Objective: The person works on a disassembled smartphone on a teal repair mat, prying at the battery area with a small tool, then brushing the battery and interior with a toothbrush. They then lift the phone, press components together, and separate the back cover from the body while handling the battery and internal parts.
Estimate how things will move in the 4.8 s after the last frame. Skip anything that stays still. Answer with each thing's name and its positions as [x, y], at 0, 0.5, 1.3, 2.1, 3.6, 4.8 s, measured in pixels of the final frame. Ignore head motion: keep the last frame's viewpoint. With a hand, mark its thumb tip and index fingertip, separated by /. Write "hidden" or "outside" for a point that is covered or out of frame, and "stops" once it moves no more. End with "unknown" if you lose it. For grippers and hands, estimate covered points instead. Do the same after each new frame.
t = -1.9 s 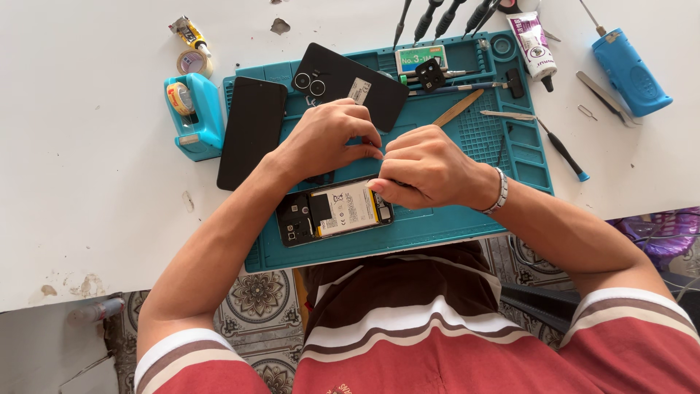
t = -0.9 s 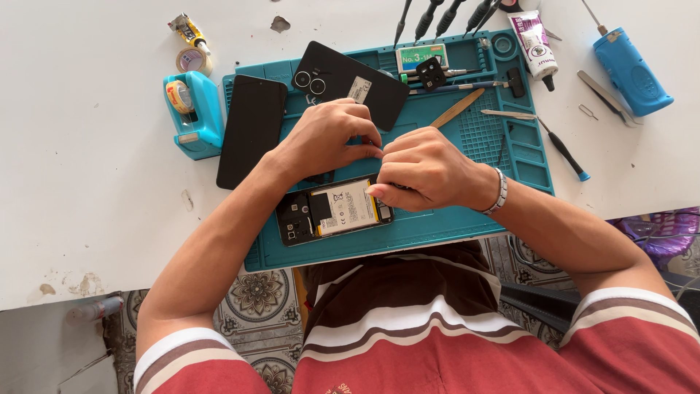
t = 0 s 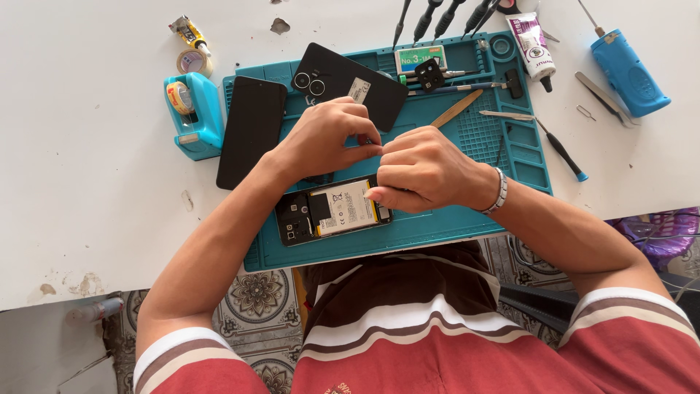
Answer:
left hand: [378, 151]/[373, 144] [374, 182]/[386, 171] [387, 225]/[387, 198] [380, 213]/[381, 195] [372, 214]/[381, 186] [379, 215]/[352, 188]
right hand: [369, 196]/[405, 190] [368, 201]/[402, 190] [366, 203]/[403, 191] [368, 207]/[396, 189] [373, 189]/[418, 189] [377, 190]/[420, 190]

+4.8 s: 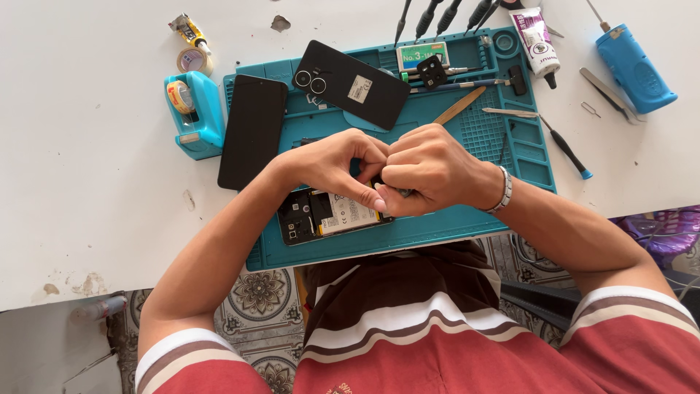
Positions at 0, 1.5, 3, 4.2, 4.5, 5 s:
dark precision screwdriver: [402, 192] [418, 147] [407, 192] stops
left hand: [381, 213]/[353, 186] [384, 166]/[384, 160] [382, 147]/[378, 136] stops
right hand: [378, 188]/[422, 189] [413, 127]/[441, 148] [390, 191]/[425, 189] [386, 192]/[424, 190] [380, 196]/[421, 191] [379, 184]/[423, 190]

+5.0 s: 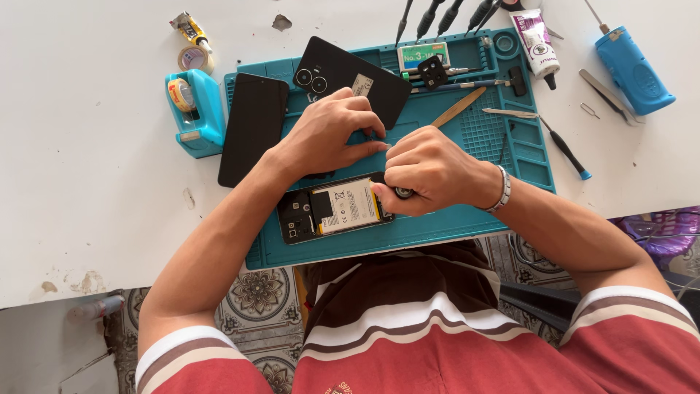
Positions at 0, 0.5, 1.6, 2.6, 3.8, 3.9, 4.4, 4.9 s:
dark precision screwdriver: [404, 192] [405, 191] [403, 202] [392, 201] stops
right hand: [378, 184]/[422, 190] [385, 182]/[424, 188] [381, 206]/[415, 199] [384, 209]/[390, 200] [377, 215]/[382, 200] [382, 205]/[381, 198] [381, 217]/[385, 204] [386, 211]/[385, 203]

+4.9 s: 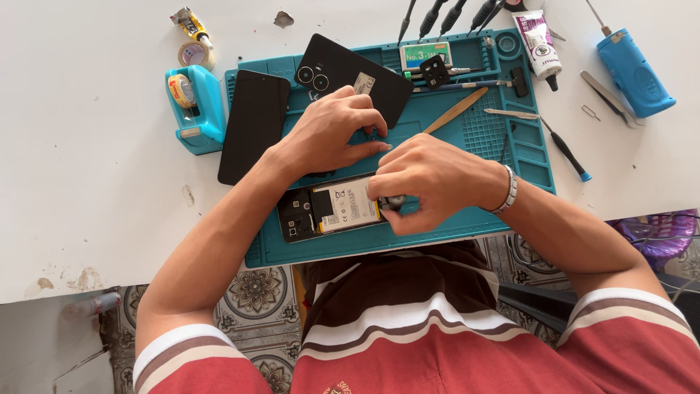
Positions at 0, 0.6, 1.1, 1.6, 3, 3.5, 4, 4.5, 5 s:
dark precision screwdriver: [394, 200] [394, 196] [390, 196] [391, 194] [390, 193] [390, 191] [389, 189] [389, 188] [399, 173]
right hand: [386, 211]/[385, 202] [380, 206]/[382, 198] [376, 209]/[383, 198] [380, 204]/[380, 195] [386, 207]/[378, 196] [388, 209]/[377, 193] [375, 209]/[377, 191] [381, 204]/[376, 189] [378, 182]/[366, 170]

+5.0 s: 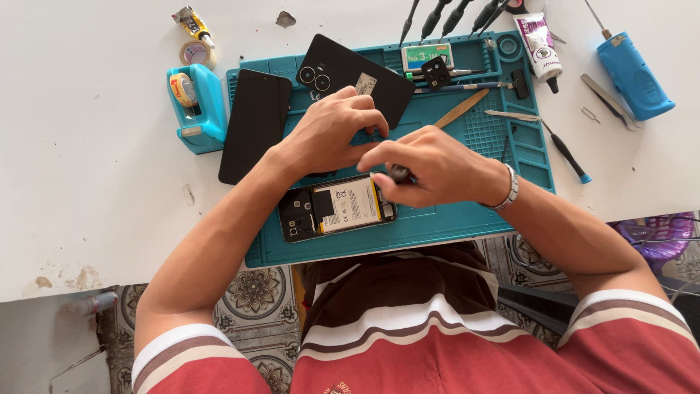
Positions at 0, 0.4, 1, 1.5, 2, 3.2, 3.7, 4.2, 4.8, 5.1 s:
dark precision screwdriver: [399, 174] [396, 182] [392, 188] [394, 201] hidden hidden hidden hidden [419, 201] [422, 202]
left hand: [382, 147]/[380, 133] [387, 150]/[380, 132] [387, 150]/[379, 134] [387, 147]/[380, 133] [373, 193]/[377, 197] [368, 229]/[386, 216] [371, 231]/[380, 222] [386, 233]/[378, 217] [379, 244]/[393, 195] [381, 229]/[401, 193]
right hand: [379, 182]/[367, 170] [382, 189]/[360, 181] [378, 194]/[364, 192] [376, 203]/[363, 202] [379, 212]/[405, 208] [383, 203]/[404, 204] [386, 204]/[404, 205] [386, 195]/[397, 196] [393, 188]/[402, 191] [396, 188]/[403, 190]

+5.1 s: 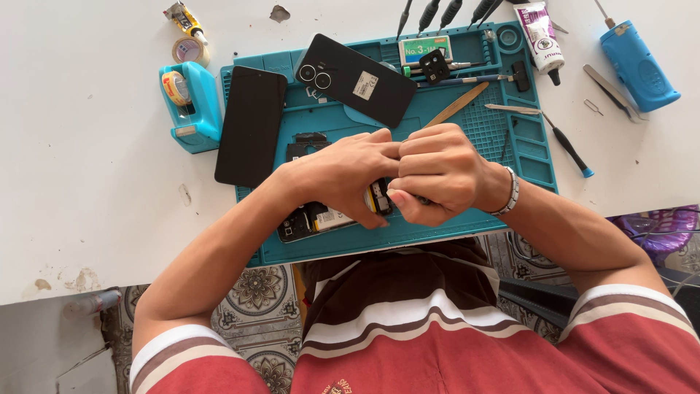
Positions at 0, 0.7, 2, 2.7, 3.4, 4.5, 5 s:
opened smartphone with exposed battery: [332, 205] [329, 196] [320, 202] stops
dark precision screwdriver: [422, 199] [429, 163] [408, 115] [413, 159] [412, 159] [410, 175] [407, 180]
left hand: [381, 226]/[401, 189] [400, 192]/[377, 176] [387, 166]/[372, 171] [367, 180]/[364, 177] [365, 207]/[371, 178] stops
right hand: [395, 185]/[403, 187] [412, 139]/[424, 152] [408, 72]/[429, 108] [392, 134]/[427, 154] [392, 136]/[425, 153] [380, 162]/[417, 173] [379, 167]/[417, 176]

